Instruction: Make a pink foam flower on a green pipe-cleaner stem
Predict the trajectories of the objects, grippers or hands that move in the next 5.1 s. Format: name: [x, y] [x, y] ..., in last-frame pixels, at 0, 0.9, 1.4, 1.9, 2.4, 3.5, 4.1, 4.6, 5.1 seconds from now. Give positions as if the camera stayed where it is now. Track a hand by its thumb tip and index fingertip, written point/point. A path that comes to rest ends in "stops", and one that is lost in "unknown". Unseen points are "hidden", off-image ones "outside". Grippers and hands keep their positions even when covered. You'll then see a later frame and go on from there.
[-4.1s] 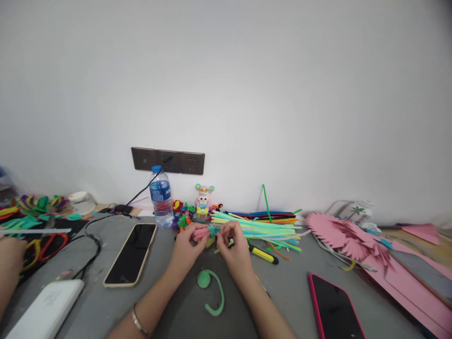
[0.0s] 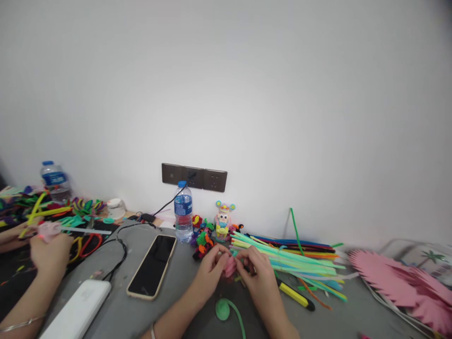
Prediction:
pink flower bud with green pipe-cleaner base: [230, 265] [232, 259] [231, 258] [231, 258] [229, 262] [227, 260] [227, 260] [226, 256] [221, 247]
left hand: [231, 255]/[230, 260] [235, 258]/[230, 257] [235, 261]/[231, 257] [231, 257]/[231, 261] [234, 271]/[232, 262] [230, 266]/[231, 263] [233, 263]/[232, 264] [232, 259]/[233, 258] [224, 245]/[223, 248]
right hand: [239, 257]/[238, 265] [237, 259]/[237, 267] [238, 258]/[237, 264] [237, 258]/[236, 265] [238, 258]/[237, 265] [240, 261]/[239, 268] [240, 260]/[238, 266] [240, 258]/[238, 262] [279, 246]/[268, 242]

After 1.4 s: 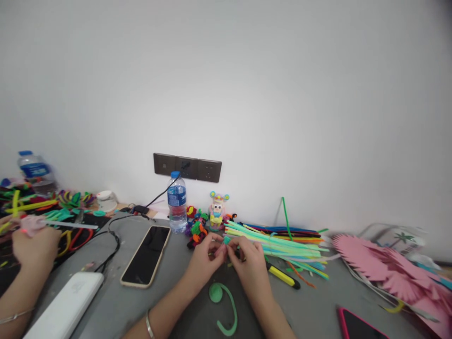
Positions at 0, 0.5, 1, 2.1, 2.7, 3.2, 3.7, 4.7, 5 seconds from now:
pink flower bud with green pipe-cleaner base: [224, 246] [224, 246] [222, 249] [220, 248] [220, 248] [219, 244] [214, 236] [217, 238] [224, 244]
left hand: [227, 248]/[224, 245] [224, 244]/[224, 248] [226, 257]/[225, 249] [223, 253]/[224, 250] [226, 250]/[225, 251] [225, 247]/[225, 246] [218, 234]/[217, 237] [220, 238]/[221, 239] [228, 245]/[228, 248]
right hand: [231, 246]/[230, 251] [230, 246]/[228, 252] [230, 246]/[230, 252] [233, 248]/[231, 255] [232, 248]/[230, 253] [233, 246]/[230, 249] [270, 233]/[260, 229] [253, 234]/[250, 232] [244, 237]/[244, 230]

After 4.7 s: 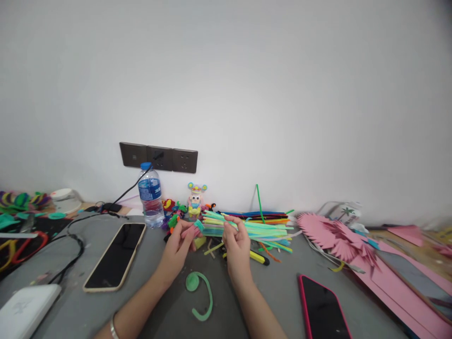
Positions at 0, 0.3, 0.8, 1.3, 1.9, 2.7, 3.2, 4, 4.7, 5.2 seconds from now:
pink flower bud with green pipe-cleaner base: [193, 230] [199, 235] [197, 231] [197, 232] [196, 233] [197, 235] [196, 234] [196, 234] [195, 234] [179, 224]
left hand: [195, 230]/[197, 231] [202, 236]/[204, 239] [199, 230]/[199, 235] [200, 232]/[201, 234] [199, 233]/[200, 236] [199, 234]/[200, 238] [198, 232]/[197, 237] [196, 232]/[196, 237] [196, 232]/[196, 236] [180, 223]/[181, 226]
right hand: [227, 222]/[225, 220] [218, 226]/[219, 219] [211, 231]/[206, 223] [210, 231]/[208, 232] [208, 233]/[204, 228] [217, 226]/[215, 230] [222, 223]/[220, 229] [214, 227]/[215, 230] [225, 222]/[218, 234] [192, 251]/[197, 263]

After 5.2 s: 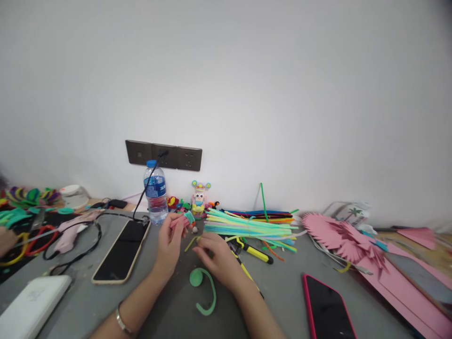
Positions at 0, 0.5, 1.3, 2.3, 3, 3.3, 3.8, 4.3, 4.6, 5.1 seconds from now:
pink flower bud with green pipe-cleaner base: [183, 220] [186, 222] [198, 232] [202, 238] [198, 236] [199, 230] stops
left hand: [184, 219]/[186, 222] [188, 221]/[189, 223] [198, 231]/[203, 229] [207, 238]/[207, 243] [205, 235]/[207, 236] [201, 228]/[203, 230] stops
right hand: [196, 247]/[201, 259] [203, 241]/[199, 241] [206, 235]/[208, 229] [213, 230]/[212, 237] [209, 232]/[210, 240] [206, 235]/[208, 225] [205, 236]/[205, 227] [205, 234]/[207, 222] [205, 233]/[210, 218] [207, 232]/[211, 217]

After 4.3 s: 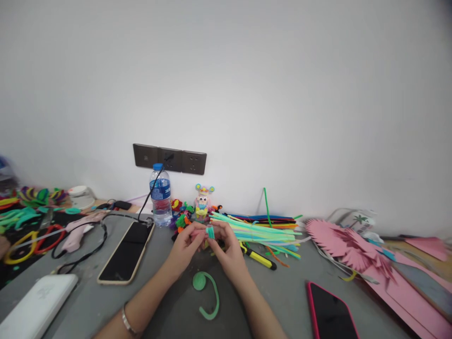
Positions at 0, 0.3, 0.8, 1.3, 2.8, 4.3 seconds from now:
left hand: [207, 232]/[208, 233] [206, 233]/[209, 231] [205, 234]/[210, 232] [205, 236]/[211, 232] [204, 242]/[209, 239] [203, 240]/[207, 234]
right hand: [209, 237]/[211, 225] [209, 236]/[214, 222] [211, 235]/[215, 221] [211, 235]/[215, 220] [214, 238]/[216, 245] [213, 236]/[213, 237]

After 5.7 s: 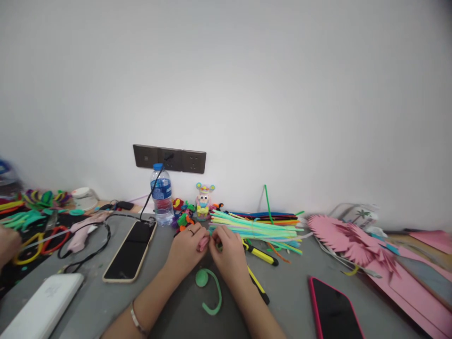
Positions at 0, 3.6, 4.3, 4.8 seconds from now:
pink flower bud with green pipe-cleaner base: [204, 242] hidden [188, 223] [189, 222]
pale pink hot glue gun: [81, 231] [112, 189] [231, 225] [226, 236]
right hand: [215, 240]/[213, 245] [121, 209]/[127, 199] [232, 229]/[215, 234] [224, 240]/[212, 246]

